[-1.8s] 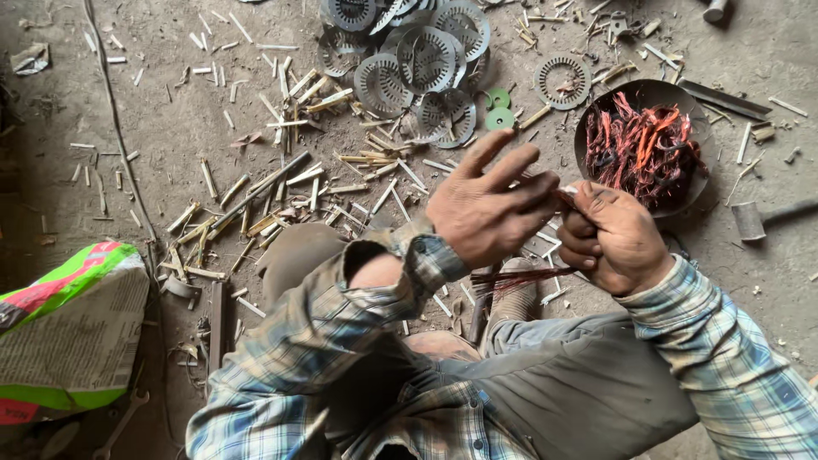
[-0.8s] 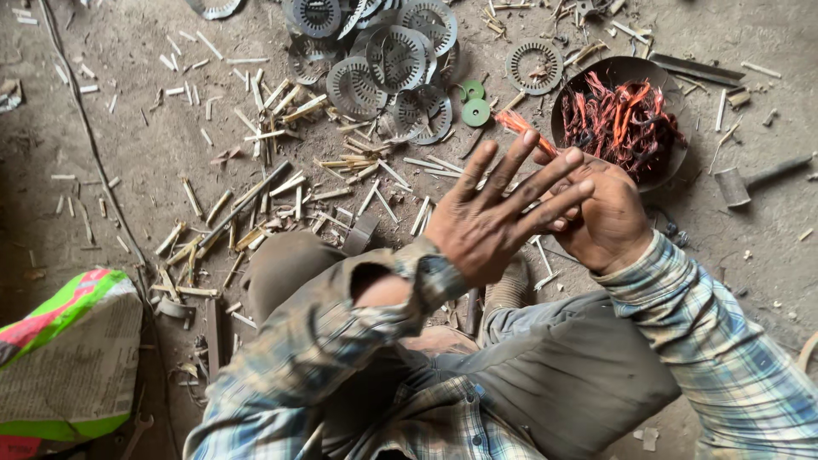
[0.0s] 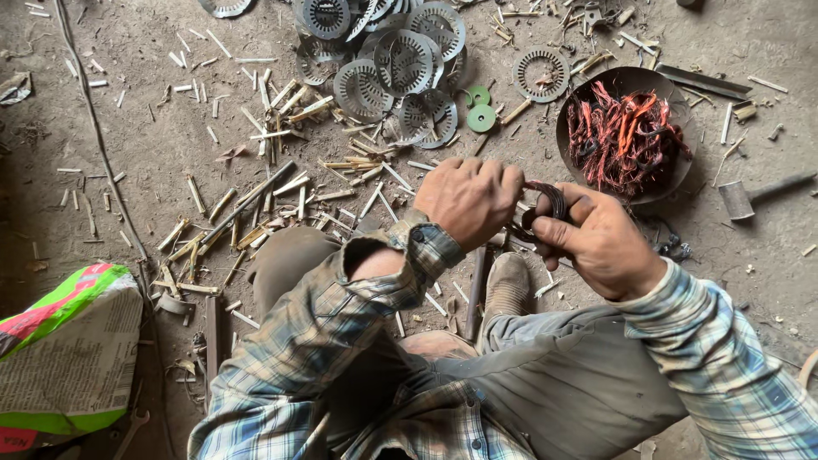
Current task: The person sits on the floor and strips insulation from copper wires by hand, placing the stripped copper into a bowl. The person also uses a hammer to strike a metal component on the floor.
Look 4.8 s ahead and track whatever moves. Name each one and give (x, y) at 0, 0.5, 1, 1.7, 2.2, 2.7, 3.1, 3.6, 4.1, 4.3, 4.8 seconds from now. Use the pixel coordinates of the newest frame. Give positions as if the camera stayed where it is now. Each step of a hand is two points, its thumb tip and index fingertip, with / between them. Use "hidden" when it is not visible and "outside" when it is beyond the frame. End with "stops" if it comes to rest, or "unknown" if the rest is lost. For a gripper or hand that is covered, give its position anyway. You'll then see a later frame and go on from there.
dark copper wire bundle: (542, 208) (510, 334) (490, 256) (483, 316) (454, 375) (514, 208) (616, 154) (601, 154) (584, 154) stops
left hand: (506, 184)/(497, 181) (511, 363)/(498, 366) (459, 247)/(446, 246) (490, 321)/(481, 337) (478, 359)/(492, 369) (466, 285)/(451, 210) (483, 307)/(488, 240) (423, 245)/(414, 198) (389, 167)/(356, 136) (372, 201)/(336, 192) (383, 253)/(373, 243)
right hand: (536, 222)/(529, 207) (540, 319)/(537, 309) (498, 285)/(489, 244) (506, 297)/(514, 286) (510, 350)/(501, 317) (528, 224)/(524, 210) (622, 171)/(676, 141) (606, 156)/(639, 113) (522, 270)/(503, 220) (525, 268)/(509, 218) (539, 268)/(525, 225)

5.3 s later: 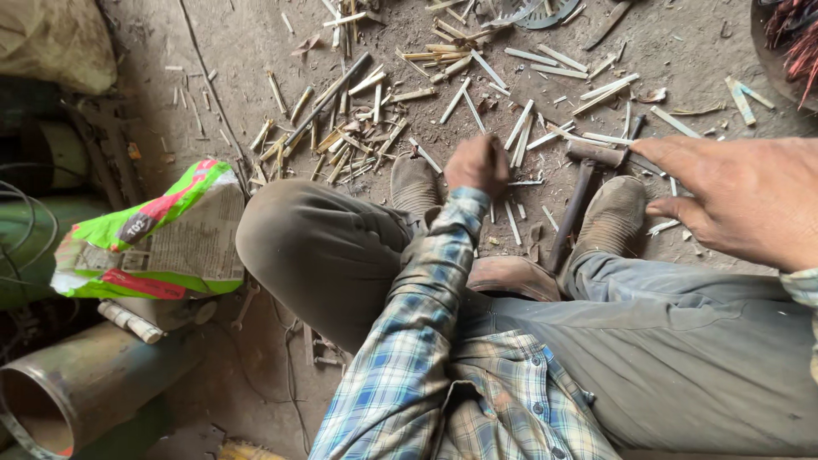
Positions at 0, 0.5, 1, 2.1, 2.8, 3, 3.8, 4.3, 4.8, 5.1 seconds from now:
round slotted motor stator core: (496, 161) (488, 172) (503, 182) (460, 200) (447, 200) (453, 201) (474, 207) (487, 211) (475, 197) (463, 162)
hammer with cylindrical steel head: (584, 187) (584, 187) (584, 187) (584, 187) (584, 187) (584, 187) (584, 187) (584, 187) (594, 174) (594, 163)
left hand: (492, 144)/(486, 142) (499, 165)/(489, 152) (508, 203)/(503, 193) (472, 198)/(462, 200) (442, 222)/(441, 177) (443, 206)/(453, 169) (472, 219)/(497, 179) (479, 213)/(482, 186) (481, 196)/(475, 191) (451, 140)/(455, 155)
right hand: (645, 205)/(631, 142) (651, 213)/(637, 141) (572, 193)/(555, 162) (499, 185)/(463, 167) (453, 194)/(443, 180) (444, 196)/(455, 194) (469, 207)/(475, 206) (543, 158)/(545, 156) (560, 198)/(590, 184) (570, 170)/(580, 170)

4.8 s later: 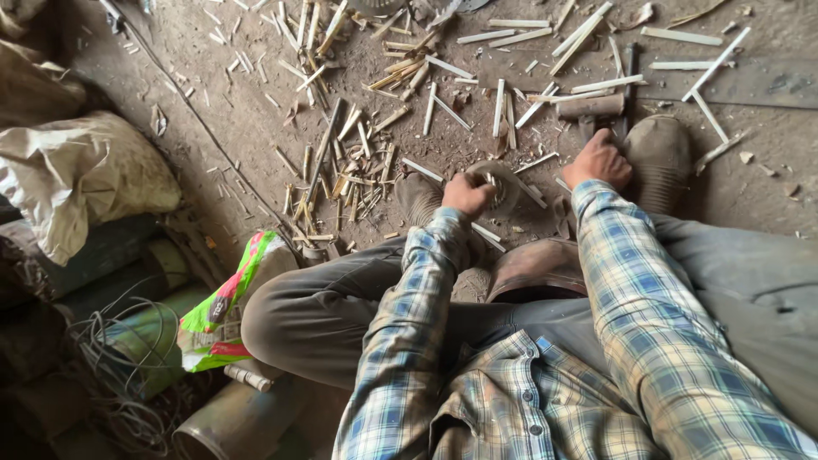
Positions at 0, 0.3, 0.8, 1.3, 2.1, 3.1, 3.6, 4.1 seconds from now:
round slotted motor stator core: (492, 187) (463, 160) (450, 149) (460, 137) (461, 131) (459, 140) (474, 126) (456, 137)
hammer with cylindrical steel head: (592, 128) (579, 119) (475, 150) (501, 98) (564, 114) (527, 149) (519, 138) (538, 96)
left hand: (489, 187)/(485, 183) (435, 148)/(447, 158) (414, 130)/(433, 149) (412, 121)/(435, 134) (409, 122)/(434, 128) (411, 107)/(438, 117) (433, 104)/(450, 117) (399, 124)/(423, 132)
right hand: (572, 162)/(601, 135) (566, 132)/(581, 127) (470, 157)/(477, 144) (502, 133)/(502, 112) (533, 158)/(519, 135) (512, 146)/(520, 165) (484, 131)/(495, 128) (521, 127)/(513, 122)

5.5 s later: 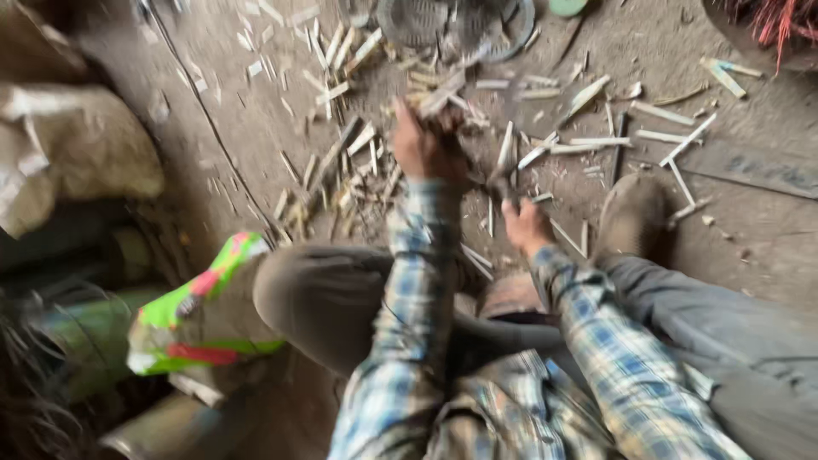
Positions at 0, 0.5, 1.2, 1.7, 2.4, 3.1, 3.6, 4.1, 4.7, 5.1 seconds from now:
hammer with cylindrical steel head: (507, 194) (534, 201) (484, 227) stops
copper wire bundle with white insulation sleeves: (441, 109) (420, 135) (508, 42) outside outside (610, 49) (609, 69) (596, 82) (596, 192) (604, 196)
left hand: (451, 114)/(411, 99) (379, 104)/(401, 132) outside/(490, 41) (553, 6)/outside (572, 16)/(588, 9) (578, 74)/(586, 55) (579, 85)/(582, 78) (571, 72)/(570, 95) (593, 168)/(589, 192) (563, 55)/(568, 61)
right hand: (499, 187)/(511, 197) (524, 183)/(544, 162) (562, 87)/(539, 73) (569, 8)/(553, 6) outside (633, 37)/(619, 34) (631, 53)/(622, 58) (627, 70)/(623, 56) (601, 194)/(593, 168) (588, 202)/(567, 192)

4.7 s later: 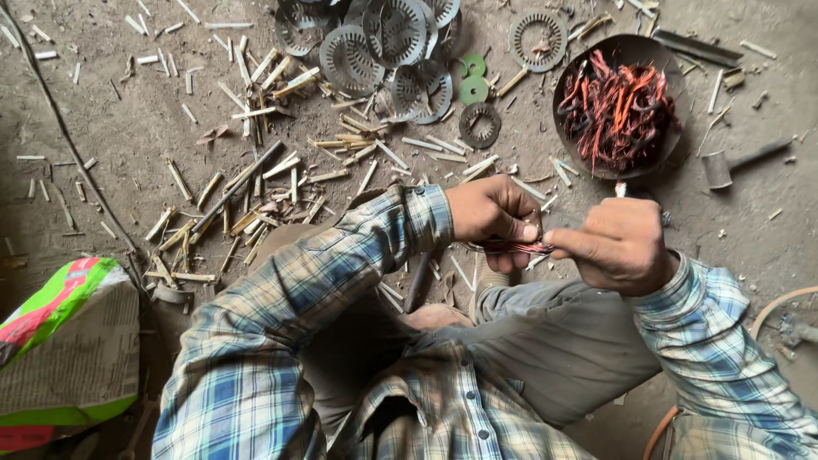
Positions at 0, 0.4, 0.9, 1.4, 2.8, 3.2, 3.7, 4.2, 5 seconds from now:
copper wire bundle with white insulation sleeves: (543, 245) (553, 249) (548, 230) (534, 205) (513, 266) (520, 209) (535, 244) (530, 242) (530, 259)
left hand: (537, 229)/(531, 245) (501, 145)/(500, 148) (505, 223)/(512, 214) (514, 213)/(510, 214) (497, 273)/(487, 274) (483, 194)/(491, 177) (480, 257)/(518, 188) (508, 231)/(511, 226) (495, 243)/(505, 211)
right hand: (551, 247)/(550, 231) (542, 252)/(529, 244) (548, 230)/(543, 220) (529, 221)/(529, 210) (524, 270)/(528, 272) (540, 213)/(536, 229) (528, 254)/(536, 250) (521, 252)/(532, 248) (527, 267)/(532, 256)

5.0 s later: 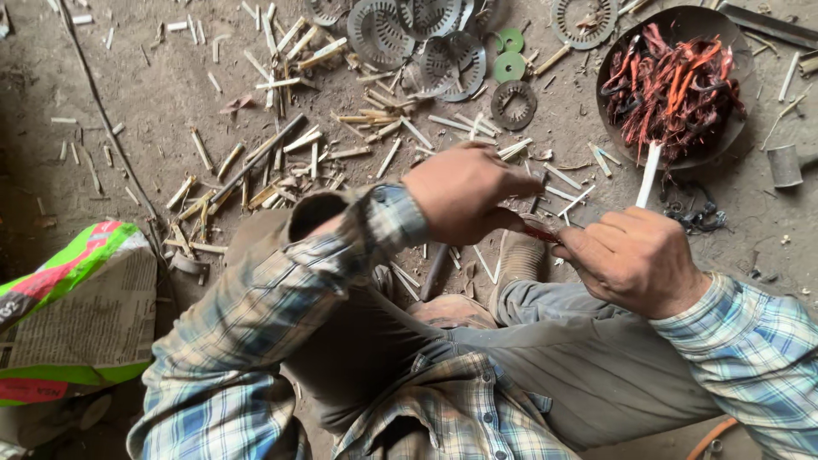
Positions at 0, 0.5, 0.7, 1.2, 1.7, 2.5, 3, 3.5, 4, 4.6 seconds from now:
copper wire bundle with white insulation sleeves: (565, 238) (553, 262) (559, 240) (567, 259) (567, 242) (724, 158) (685, 154) (708, 166) (724, 199) (712, 151)
left hand: (525, 218)/(539, 182) (532, 224)/(534, 216) (531, 183)/(537, 184) (514, 209)/(538, 155) (558, 190)/(554, 182) (619, 223)/(614, 201) (578, 230)/(576, 219) (593, 224)/(617, 205) (627, 211)/(601, 213) (610, 169)/(600, 155)
right hand: (560, 248)/(567, 234) (554, 268)/(563, 271) (562, 253)/(582, 259) (572, 269)/(580, 265) (561, 268)/(577, 270) (787, 123)/(738, 158) (720, 125)/(679, 127) (757, 119)/(704, 150) (802, 195)/(728, 197) (773, 132)/(712, 130)

